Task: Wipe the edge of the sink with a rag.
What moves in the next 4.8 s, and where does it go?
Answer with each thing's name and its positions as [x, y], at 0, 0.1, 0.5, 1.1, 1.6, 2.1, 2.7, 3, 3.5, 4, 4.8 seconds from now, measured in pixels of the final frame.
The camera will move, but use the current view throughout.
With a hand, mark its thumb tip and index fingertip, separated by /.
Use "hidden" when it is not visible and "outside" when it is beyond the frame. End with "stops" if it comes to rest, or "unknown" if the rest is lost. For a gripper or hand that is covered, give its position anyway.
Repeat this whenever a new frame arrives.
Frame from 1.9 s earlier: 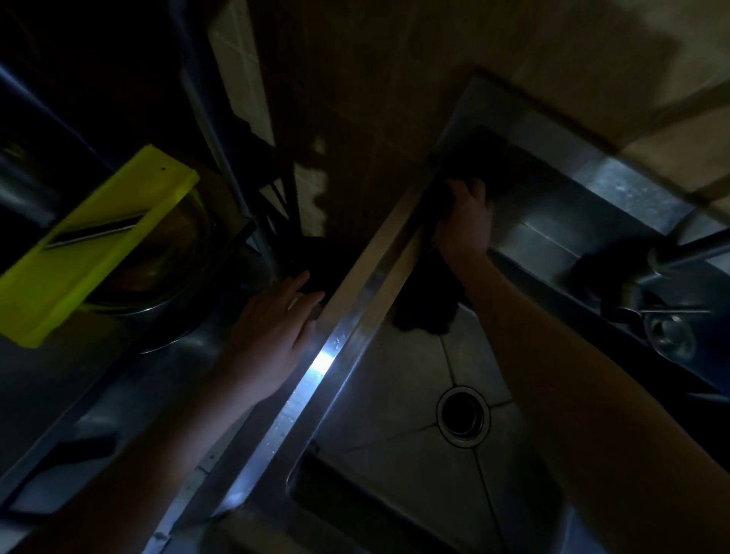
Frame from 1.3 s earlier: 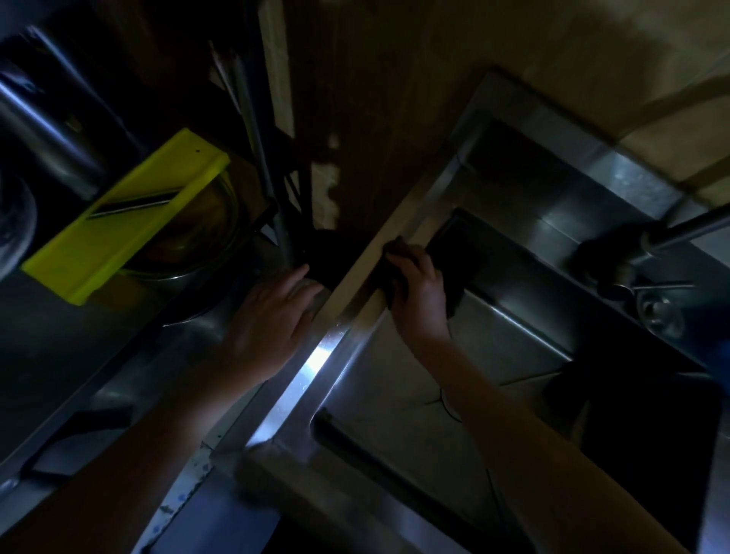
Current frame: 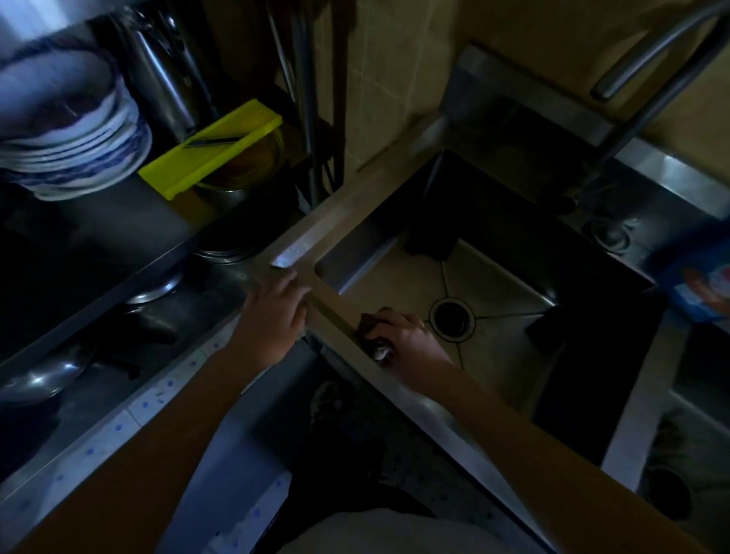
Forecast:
dark grey rag: [375, 338] [391, 349] [435, 387] [491, 435] [549, 486] [600, 458] [658, 382] [653, 360] [641, 406] [655, 380] [554, 470]
left hand: [304, 305]/[308, 288] [315, 315]/[319, 296] [342, 345]/[345, 324] [384, 395]/[390, 362] [466, 434]/[467, 395] [506, 451]/[506, 411] [523, 429]/[515, 393] [531, 425]/[524, 390] [616, 466]/[590, 420] [608, 459]/[578, 418] [494, 410]/[491, 388]
right hand: [385, 356]/[365, 333] [399, 370]/[381, 347] [444, 408]/[425, 382] [498, 462]/[483, 426] [573, 528]/[542, 485] [615, 496]/[590, 469] [675, 401]/[647, 371] [668, 373]/[644, 343] [660, 425]/[636, 401] [669, 391]/[645, 365] [561, 482]/[536, 451]

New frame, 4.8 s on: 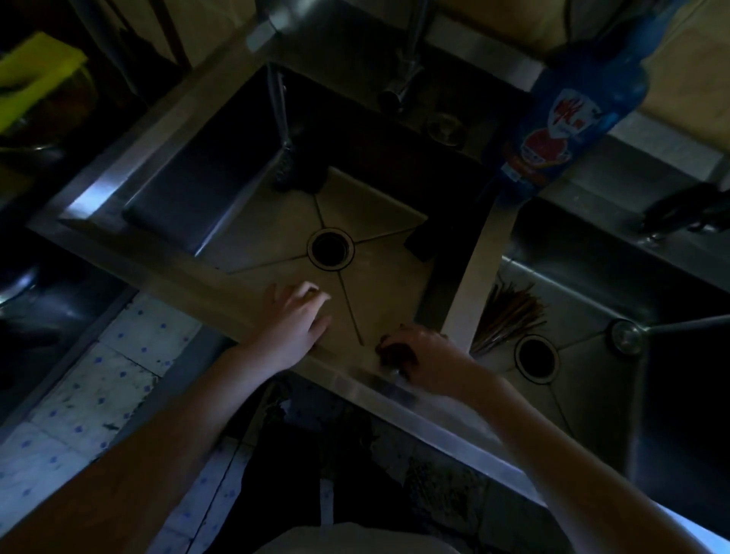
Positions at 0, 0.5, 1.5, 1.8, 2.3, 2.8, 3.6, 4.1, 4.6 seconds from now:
dark grey rag: [395, 356] [394, 343] [376, 343] [404, 277] [388, 316] [403, 273] [402, 285] [366, 342] [261, 294]
left hand: [329, 316]/[330, 297] [307, 307]/[302, 294] [280, 295]/[291, 257] [275, 289]/[284, 253] [271, 283]/[279, 251] [264, 291]/[270, 257] [247, 279]/[250, 263] [181, 264]/[183, 260] [121, 233]/[118, 213]
right hand: [400, 365]/[380, 345] [404, 335]/[390, 326] [377, 330]/[383, 332] [414, 265]/[413, 261] [393, 309]/[392, 300] [413, 257]/[415, 257] [411, 269]/[414, 266] [375, 341]/[374, 337] [254, 291]/[259, 293]

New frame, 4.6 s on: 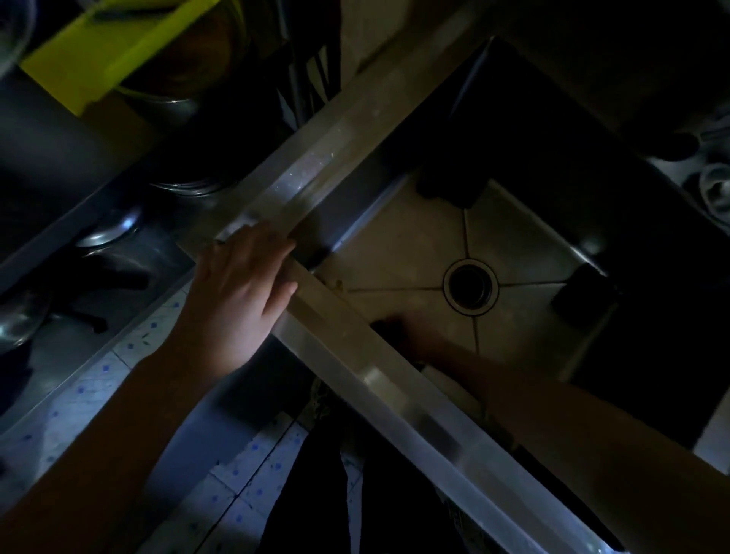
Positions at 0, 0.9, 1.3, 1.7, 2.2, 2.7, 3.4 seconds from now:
dark grey rag: [390, 335] [354, 296] [338, 283] [339, 244] [373, 218] [405, 229] [444, 238]
left hand: [291, 280]/[284, 243] [273, 253]/[269, 216] [273, 256]/[269, 222] [285, 239]/[282, 193] [290, 210]/[291, 190] [303, 212]/[309, 184] [348, 207]/[351, 163]
right hand: [385, 332]/[386, 330] [354, 310]/[345, 294] [344, 307]/[331, 283] [348, 260]/[344, 235] [373, 228]/[377, 206] [410, 243]/[409, 217] [451, 252]/[454, 227]

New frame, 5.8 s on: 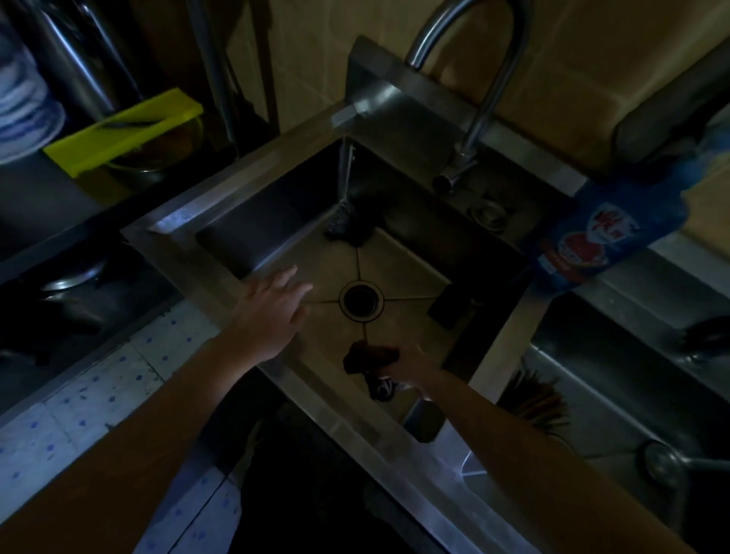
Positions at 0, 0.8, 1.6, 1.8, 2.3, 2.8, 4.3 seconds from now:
dark grey rag: [371, 366] [390, 266] [389, 246] [383, 243] [404, 256] [411, 280] [278, 272]
left hand: [309, 302]/[310, 280] [319, 187]/[328, 170] [321, 174]/[331, 155] [319, 175]/[330, 156] [321, 175]/[331, 155] [324, 177]/[333, 157] [264, 181]/[274, 165]
right hand: [375, 372]/[378, 355] [385, 271]/[396, 265] [383, 256]/[395, 243] [380, 253]/[389, 240] [395, 265]/[410, 256] [403, 290]/[417, 282] [279, 279]/[279, 268]

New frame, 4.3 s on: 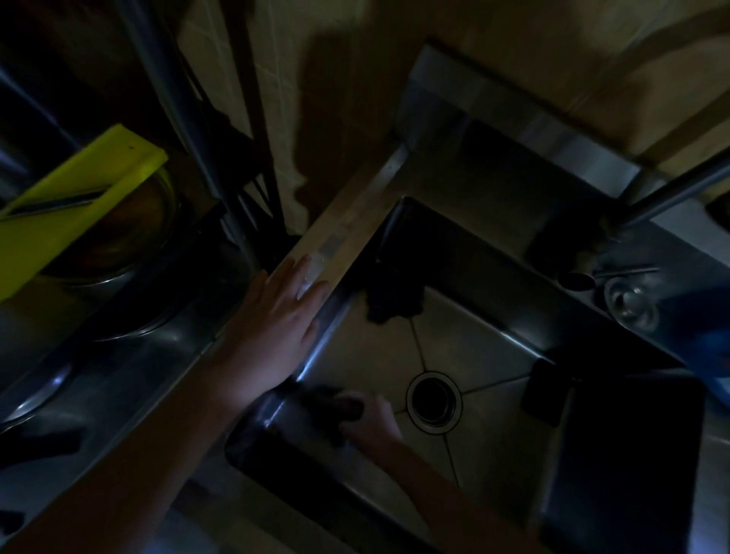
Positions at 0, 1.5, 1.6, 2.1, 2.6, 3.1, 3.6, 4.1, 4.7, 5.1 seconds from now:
dark grey rag: [333, 411] [287, 339] [273, 373] [360, 421] [267, 513] hidden hidden outside outside outside
left hand: [312, 320]/[322, 285] [255, 325]/[262, 281] [242, 338]/[245, 290] [141, 483]/[129, 407] unknown
right hand: [339, 426]/[332, 400] [291, 361]/[275, 315] [287, 392]/[259, 353] [383, 432]/[357, 401] [301, 530]/[246, 477] unknown

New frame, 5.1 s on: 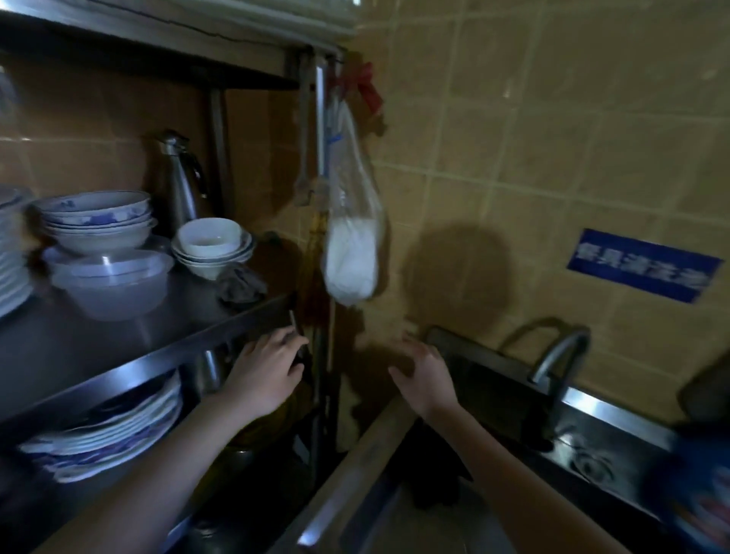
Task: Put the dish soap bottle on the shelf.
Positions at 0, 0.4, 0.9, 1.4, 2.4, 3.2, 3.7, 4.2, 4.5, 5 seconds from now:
blue dish soap pump bottle: [693, 493] [693, 493] [693, 493] [693, 493] [685, 495] [691, 502] [675, 488] [582, 431] [484, 395] [267, 387]
left hand: [305, 360]/[309, 335] [459, 406]/[458, 376] [596, 433]/[600, 407] [665, 458]/[675, 437] outside outside outside [699, 442]/[638, 372] [588, 418]/[508, 335] [243, 427]/[200, 335]
right hand: [391, 366]/[390, 338] [570, 448]/[567, 409] outside outside [721, 534]/outside outside outside [643, 492]/[657, 426] [526, 469]/[541, 389] [263, 486]/[286, 381]

